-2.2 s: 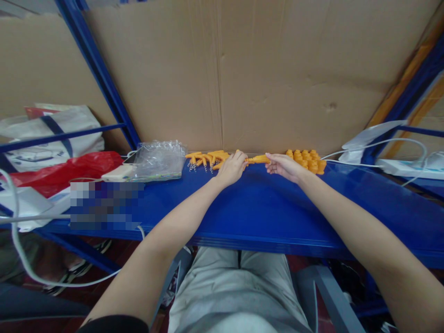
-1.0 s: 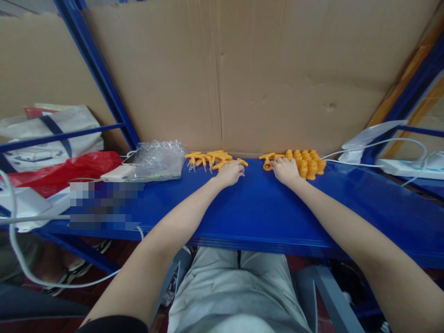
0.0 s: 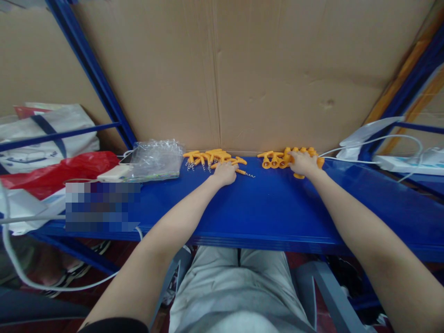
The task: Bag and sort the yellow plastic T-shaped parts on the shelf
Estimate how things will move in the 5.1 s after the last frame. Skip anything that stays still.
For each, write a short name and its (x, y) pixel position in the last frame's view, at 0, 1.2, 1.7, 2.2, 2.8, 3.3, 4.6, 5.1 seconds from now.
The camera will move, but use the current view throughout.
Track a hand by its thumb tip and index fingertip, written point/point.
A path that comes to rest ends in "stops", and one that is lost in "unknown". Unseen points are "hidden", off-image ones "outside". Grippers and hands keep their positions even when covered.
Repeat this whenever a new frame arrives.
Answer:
yellow T-handle with metal spiral: (239, 171) (241, 161) stops
yellow plastic corkscrew sleeve: (298, 171) (269, 170) (270, 161) (267, 162) (264, 161) (264, 159) (261, 157) (260, 157)
left hand: (234, 172)/(238, 169) (234, 166)/(237, 161) (235, 166)/(237, 160) (235, 166)/(237, 160) (239, 164)/(242, 157) (241, 164)/(242, 159) (243, 161)/(239, 158) (243, 161)/(240, 157)
right hand: (289, 162)/(287, 153) (267, 174)/(269, 170) (267, 166)/(263, 161) (263, 165)/(257, 159) (258, 165)/(252, 160) (265, 166)/(262, 155) (262, 160)/(261, 156) (261, 154)/(261, 161)

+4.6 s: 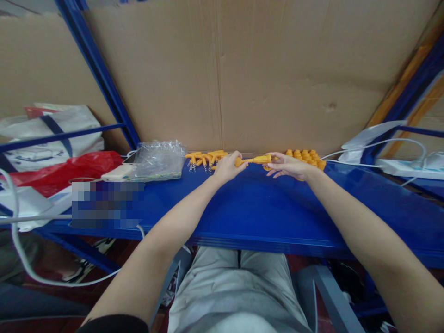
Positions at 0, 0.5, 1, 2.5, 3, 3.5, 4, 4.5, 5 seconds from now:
yellow T-handle with metal spiral: (243, 161) (244, 160) (244, 161) (247, 159) (269, 151) (262, 154) stops
yellow plastic corkscrew sleeve: (263, 159) (262, 159) (264, 160) (267, 157) (279, 154) (266, 159) (257, 165) stops
left hand: (244, 163)/(241, 159) (245, 162)/(241, 159) (246, 163)/(243, 159) (246, 163)/(245, 153) (240, 174)/(238, 170) (237, 172)/(238, 169) (233, 161)/(238, 162) (237, 156)/(238, 154) (242, 161)/(239, 167)
right hand: (263, 162)/(262, 158) (262, 156)/(262, 162) (266, 147)/(265, 170) (267, 149)/(266, 157) (271, 155)/(275, 152) (260, 159)/(264, 157) (255, 166)/(256, 159) (266, 168)/(265, 161) (291, 162)/(294, 160)

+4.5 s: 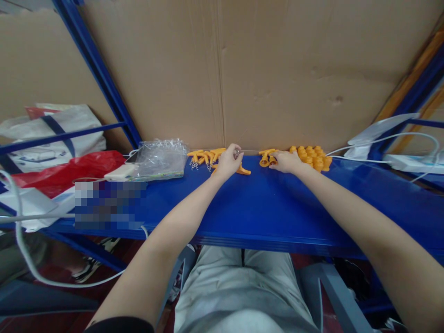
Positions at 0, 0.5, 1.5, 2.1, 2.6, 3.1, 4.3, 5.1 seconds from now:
yellow T-handle with metal spiral: (235, 157) (239, 161) (242, 162) (247, 168) (248, 170) (249, 164) (250, 159) (250, 159)
yellow plastic corkscrew sleeve: (305, 170) (305, 171) (275, 172) (276, 165) (276, 165) (272, 163) (271, 157) (270, 158)
left hand: (240, 154)/(241, 152) (245, 159)/(241, 165) (242, 165)/(241, 167) (244, 171)/(246, 169) (244, 172)/(245, 171) (249, 165)/(249, 161) (250, 162)/(246, 159) (252, 161)/(248, 158)
right hand: (269, 165)/(269, 159) (295, 159)/(298, 157) (271, 179)/(274, 180) (275, 170)/(272, 164) (274, 169)/(271, 163) (272, 166)/(266, 160) (270, 162)/(270, 157) (275, 149)/(276, 167)

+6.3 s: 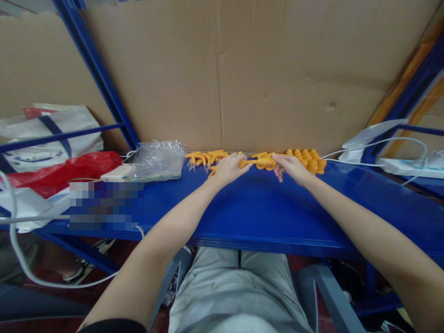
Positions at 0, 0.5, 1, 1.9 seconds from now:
yellow T-handle with metal spiral: (247, 163) (247, 164) (247, 164) (251, 154)
left hand: (249, 164)/(245, 161) (249, 165)/(246, 162) (249, 165)/(246, 162) (244, 163)/(241, 150)
right hand: (269, 152)/(274, 169) (265, 161)/(269, 167) (267, 154)/(264, 165) (269, 159)/(272, 151)

